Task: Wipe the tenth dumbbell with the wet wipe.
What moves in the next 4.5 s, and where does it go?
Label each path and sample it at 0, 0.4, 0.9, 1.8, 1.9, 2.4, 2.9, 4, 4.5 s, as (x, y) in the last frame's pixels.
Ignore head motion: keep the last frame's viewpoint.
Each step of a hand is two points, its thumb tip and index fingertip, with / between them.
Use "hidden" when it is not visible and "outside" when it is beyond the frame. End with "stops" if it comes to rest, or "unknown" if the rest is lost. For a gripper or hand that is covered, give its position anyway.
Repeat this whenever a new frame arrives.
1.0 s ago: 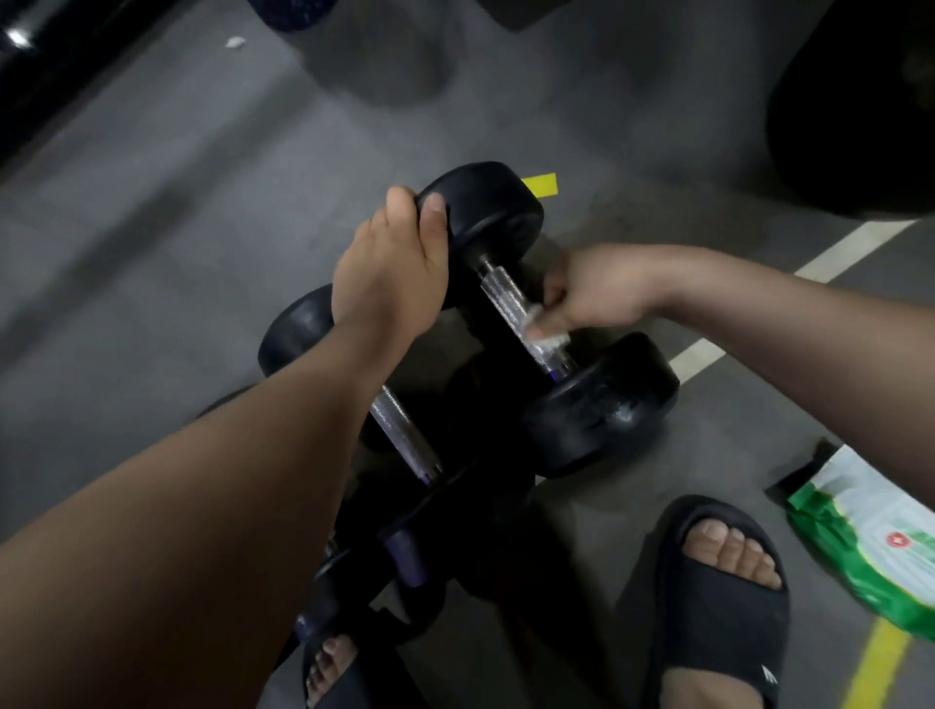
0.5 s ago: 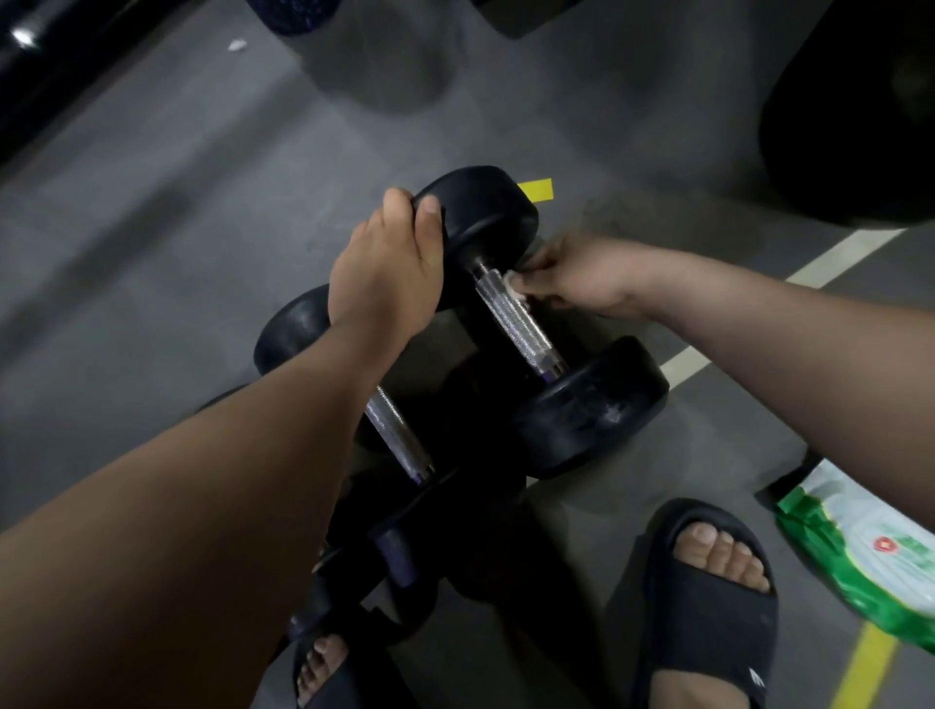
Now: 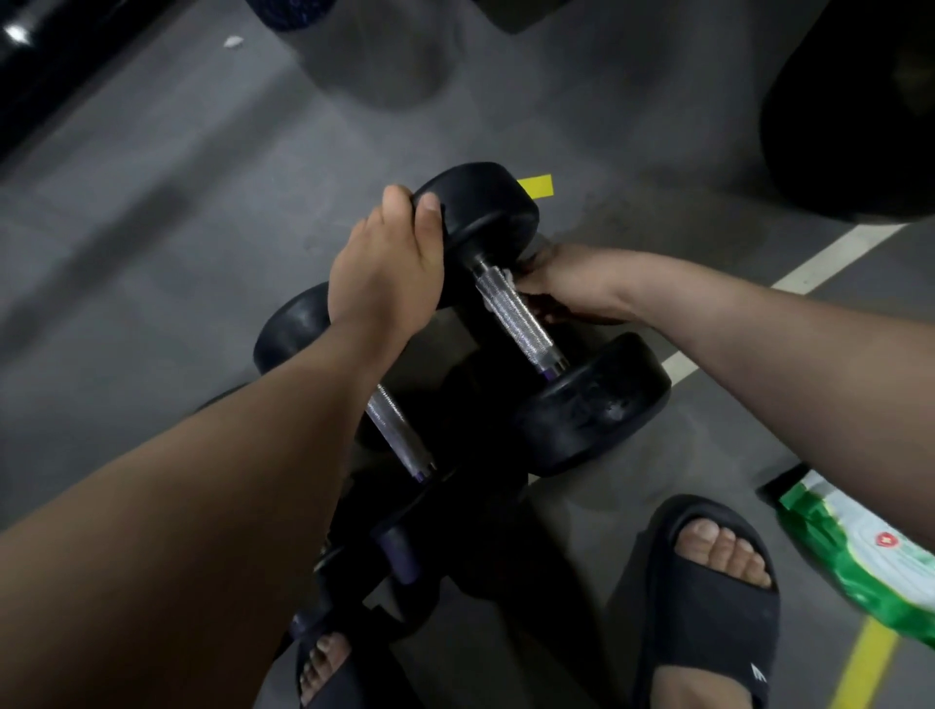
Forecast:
small white wet wipe: (508, 281) (560, 352) (495, 273) (486, 313) (522, 358) (491, 289) hidden (506, 313) (505, 362)
left hand: (423, 198)/(410, 227) (424, 197)/(408, 226) (423, 200)/(407, 230) (334, 276)/(331, 282) (333, 276)/(330, 282) (440, 379)/(440, 377) (489, 429)/(496, 421) (477, 429)/(476, 442) (466, 423)/(457, 445)
right hand: (508, 288)/(518, 298) (555, 365)/(580, 362) (481, 261)/(515, 272) (493, 322)/(477, 312) (524, 358)/(505, 354) (486, 288)/(500, 308) (467, 276)/(477, 299) (506, 314)/(540, 324) (508, 364)/(504, 343)

